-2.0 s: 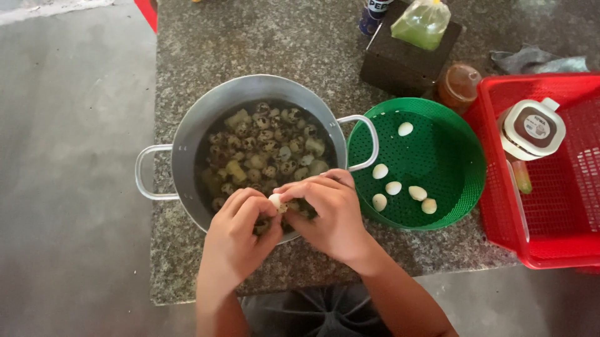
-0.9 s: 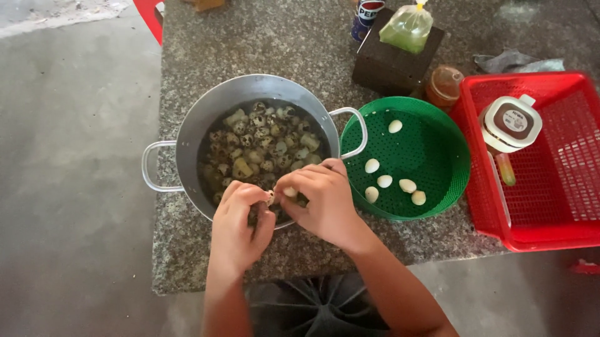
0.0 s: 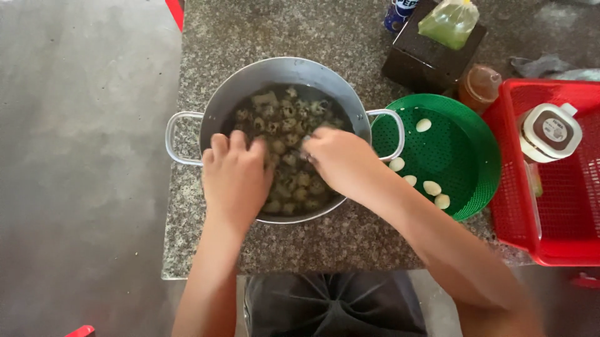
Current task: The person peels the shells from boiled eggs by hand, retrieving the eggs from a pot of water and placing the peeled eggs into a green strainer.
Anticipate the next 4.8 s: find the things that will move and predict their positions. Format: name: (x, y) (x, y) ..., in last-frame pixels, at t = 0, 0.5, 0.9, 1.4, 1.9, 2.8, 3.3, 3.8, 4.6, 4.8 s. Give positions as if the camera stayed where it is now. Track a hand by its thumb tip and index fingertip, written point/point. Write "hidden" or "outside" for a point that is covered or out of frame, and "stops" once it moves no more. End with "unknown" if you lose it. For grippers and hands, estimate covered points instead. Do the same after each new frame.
quail egg: (399, 177) (435, 176) (434, 185) (433, 196) stops
left hand: (268, 171)/(255, 156) (283, 175)/(296, 175) (306, 162)/(295, 156) (297, 169)/(297, 155) (299, 172)/(296, 168) (263, 236)/(255, 247) (254, 233)/(244, 248) (280, 218)/(263, 236) (295, 171)/(295, 149) (291, 175)/(297, 145)
right hand: (315, 157)/(315, 158) (432, 181)/(430, 164) (417, 169)/(398, 163) (300, 159)/(302, 145) (301, 166)/(300, 150) (294, 160)/(297, 133) (294, 160)/(300, 127) (296, 175)/(294, 154) (300, 163)/(305, 158) (294, 167)/(296, 150)

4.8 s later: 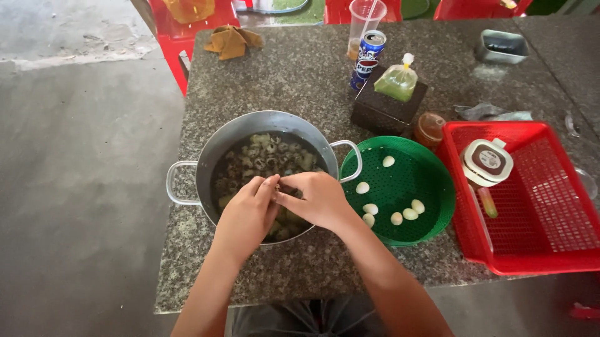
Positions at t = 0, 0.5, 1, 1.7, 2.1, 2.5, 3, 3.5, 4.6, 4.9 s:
left hand: (273, 204)/(277, 180) (271, 192)/(278, 175) (269, 193)/(271, 191) (269, 194)/(271, 189) (268, 198)/(270, 188) (267, 194)/(269, 193) (271, 195)/(270, 186) (270, 198)/(271, 196) (272, 199)/(271, 198) (268, 198)/(265, 200)
right hand: (273, 195)/(276, 183) (280, 190)/(280, 175) (279, 197)/(276, 178) (278, 193)/(279, 181) (279, 190)/(280, 180) (280, 189)/(280, 183) (278, 190)/(286, 192) (279, 190)/(279, 189) (278, 181)/(286, 202) (276, 195)/(257, 166)

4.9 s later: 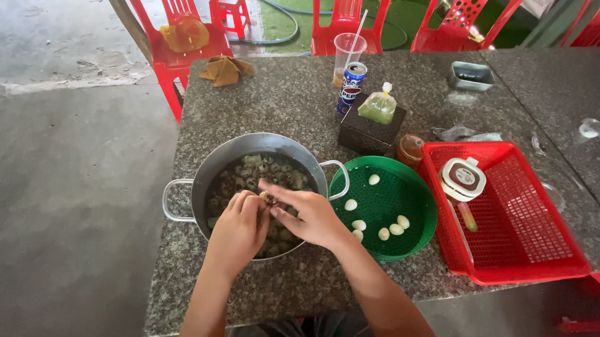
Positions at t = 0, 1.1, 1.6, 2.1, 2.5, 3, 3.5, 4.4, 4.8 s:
left hand: (266, 213)/(263, 214) (268, 210)/(263, 207) (270, 218)/(263, 213) (269, 214)/(267, 211) (269, 215)/(267, 197) (266, 210)/(260, 210) (266, 209)/(264, 198) stops
right hand: (275, 209)/(257, 182) (272, 202)/(272, 196) (270, 217)/(261, 198) (275, 208)/(269, 201) (270, 209)/(263, 199) (269, 206)/(264, 191) (270, 208)/(269, 193) (273, 208)/(279, 204) (269, 210)/(263, 179)

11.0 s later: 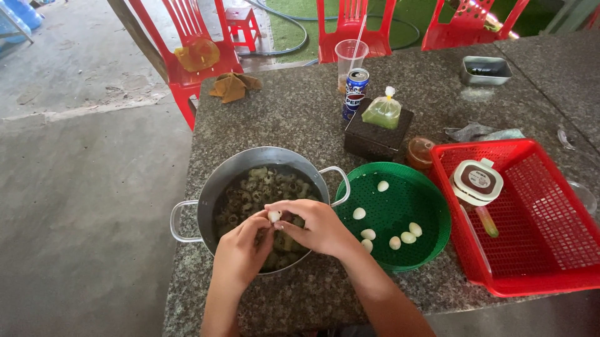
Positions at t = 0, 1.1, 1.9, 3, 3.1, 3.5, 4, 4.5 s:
quail egg: (275, 215) (279, 220) hidden hidden hidden hidden hidden (261, 216)
left hand: (271, 233)/(268, 228) (274, 237)/(270, 228) (262, 228)/(262, 222) (255, 242)/(255, 230) (261, 242)/(246, 214) (256, 242)/(256, 225) (260, 231)/(264, 225) (260, 213)/(260, 208)
right hand: (276, 225)/(265, 209) (278, 220)/(265, 210) (279, 226)/(276, 226) (290, 242)/(292, 239) (287, 243)/(284, 235) (278, 222)/(276, 224) (278, 220)/(274, 219) (269, 223)/(260, 201)

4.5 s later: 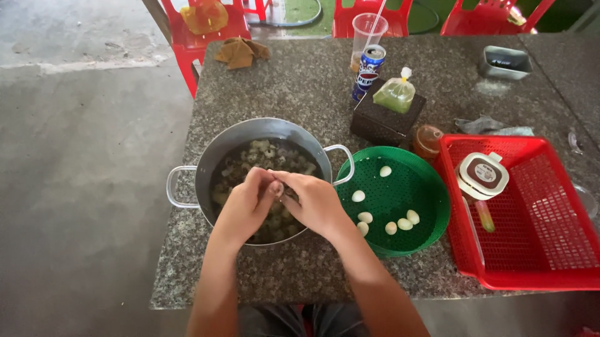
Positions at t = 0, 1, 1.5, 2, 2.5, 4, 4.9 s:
quail egg: (277, 189) (280, 199) (310, 193) (340, 188) (371, 182) stops
left hand: (274, 187)/(274, 182) (260, 195)/(259, 190) (267, 196)/(261, 174) (269, 214)/(269, 211) (271, 201)/(274, 183) (279, 197)/(279, 196) (279, 195)/(275, 195)
right hand: (282, 198)/(274, 175) (282, 207)/(276, 193) (287, 201)/(293, 196) (369, 191)/(378, 200) (286, 193)/(280, 177) (288, 184)/(285, 178) (284, 189)/(276, 177)

